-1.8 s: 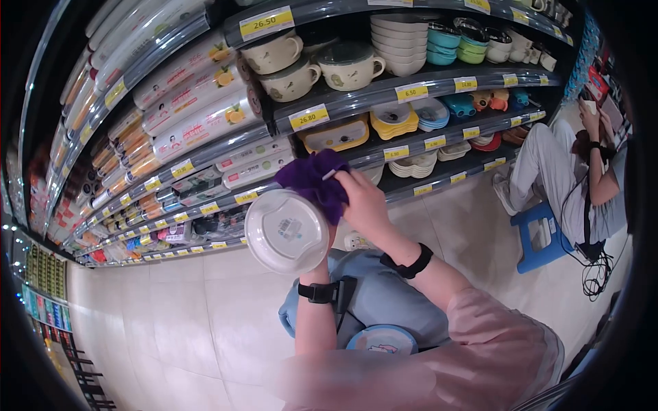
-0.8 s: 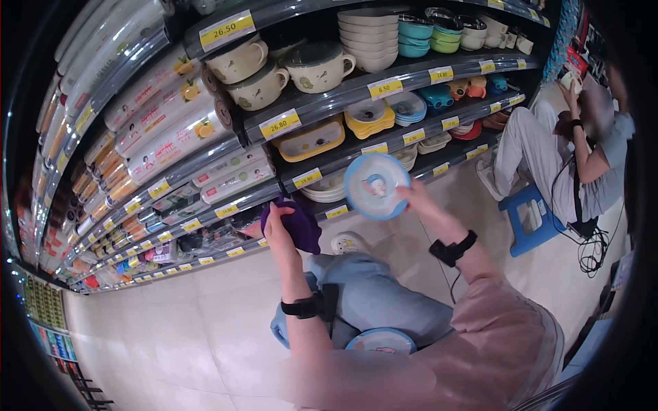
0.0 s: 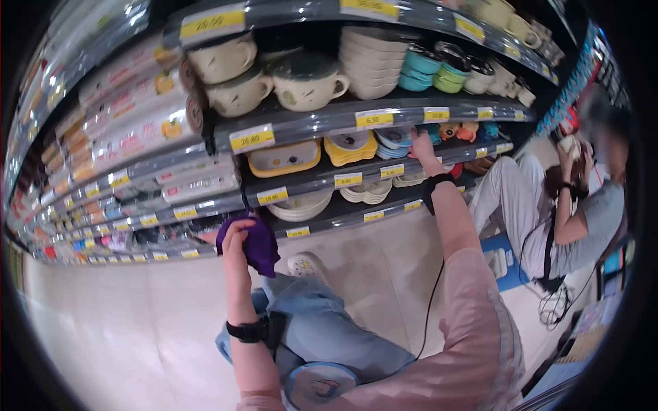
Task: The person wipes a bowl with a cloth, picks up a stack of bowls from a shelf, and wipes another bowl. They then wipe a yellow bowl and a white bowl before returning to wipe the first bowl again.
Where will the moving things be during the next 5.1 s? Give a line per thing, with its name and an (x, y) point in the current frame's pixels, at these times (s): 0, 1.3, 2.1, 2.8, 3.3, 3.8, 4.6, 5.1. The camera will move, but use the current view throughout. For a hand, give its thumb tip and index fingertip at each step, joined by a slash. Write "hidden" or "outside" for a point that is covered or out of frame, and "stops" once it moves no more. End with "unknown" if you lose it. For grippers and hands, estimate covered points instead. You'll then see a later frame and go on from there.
purple cloth: (255, 242) (219, 241) (256, 251) (263, 270) (270, 276) (268, 299) (267, 285) (342, 272)
blue-rimmed cartoon bowl: (322, 386) (322, 386) (322, 386) (321, 388) (330, 361) (304, 269) (310, 251) (299, 259)
left hand: (241, 233)/(252, 225) (202, 233)/(197, 223) (243, 235)/(246, 219) (254, 254)/(261, 238) (264, 260)/(281, 260) (269, 260)/(283, 256) (264, 253)/(280, 251) (268, 253)/(275, 253)
right hand: (410, 129)/(415, 132) (321, 197)/(324, 206) (328, 271)/(327, 254) (316, 371)/(314, 362) (332, 338)/(335, 330) (329, 243)/(335, 235) (322, 236)/(308, 229) (319, 237)/(324, 221)

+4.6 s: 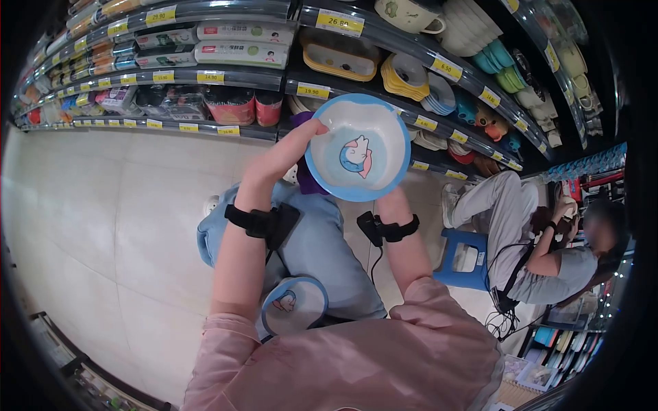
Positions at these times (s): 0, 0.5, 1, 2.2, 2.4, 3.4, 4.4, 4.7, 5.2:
purple cloth: (304, 164) (378, 182) (367, 186) (362, 192) (376, 175) (374, 209) (426, 141) (356, 125) (345, 143)
blue-rimmed cartoon bowl: (358, 148) (344, 152) (337, 152) (334, 129) (324, 109) (290, 92) (320, 106) (338, 133) (336, 120)
left hand: (323, 126)/(331, 134) (323, 129)/(319, 137) (318, 126)/(315, 132) (307, 110)/(310, 120) (290, 97)/(295, 101) (249, 81)/(273, 75) (284, 88)/(295, 86) (323, 121)/(331, 92) (319, 117)/(327, 94)
right hand: (370, 140)/(357, 129) (371, 138)/(383, 126) (370, 141)/(374, 140) (375, 156)/(377, 150) (416, 144)/(416, 140) (400, 187)/(401, 186) (500, 197)/(488, 137) (321, 185)/(350, 119) (307, 173)/(313, 133)

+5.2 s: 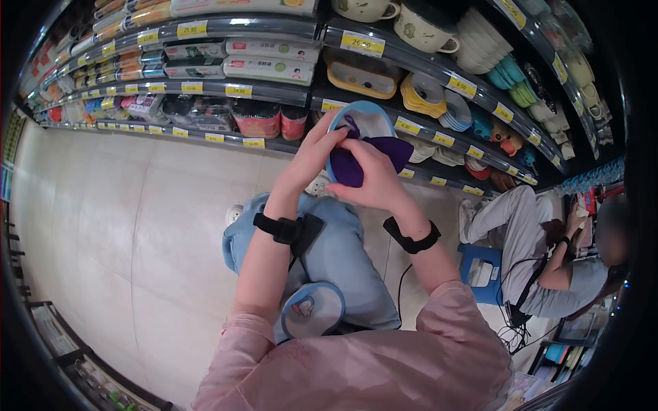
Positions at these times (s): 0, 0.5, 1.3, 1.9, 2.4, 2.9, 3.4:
purple cloth: (368, 157) (453, 162) (349, 152) (350, 155) (353, 148) (360, 143) (363, 148)
blue-rimmed cartoon bowl: (361, 137) (374, 158) (366, 137) (372, 151) (368, 141) (360, 132) (363, 131)
left hand: (345, 133)/(353, 112) (358, 129)/(369, 119) (337, 127)/(347, 99) (350, 131)/(360, 113) (355, 135)/(357, 107) (342, 140)/(346, 101) (349, 129)/(349, 96)
right hand: (333, 184)/(340, 147) (465, 155)/(442, 129) (333, 189)/(345, 147) (357, 178)/(361, 165) (354, 160)/(366, 130) (342, 154)/(356, 141) (373, 133)/(383, 116)

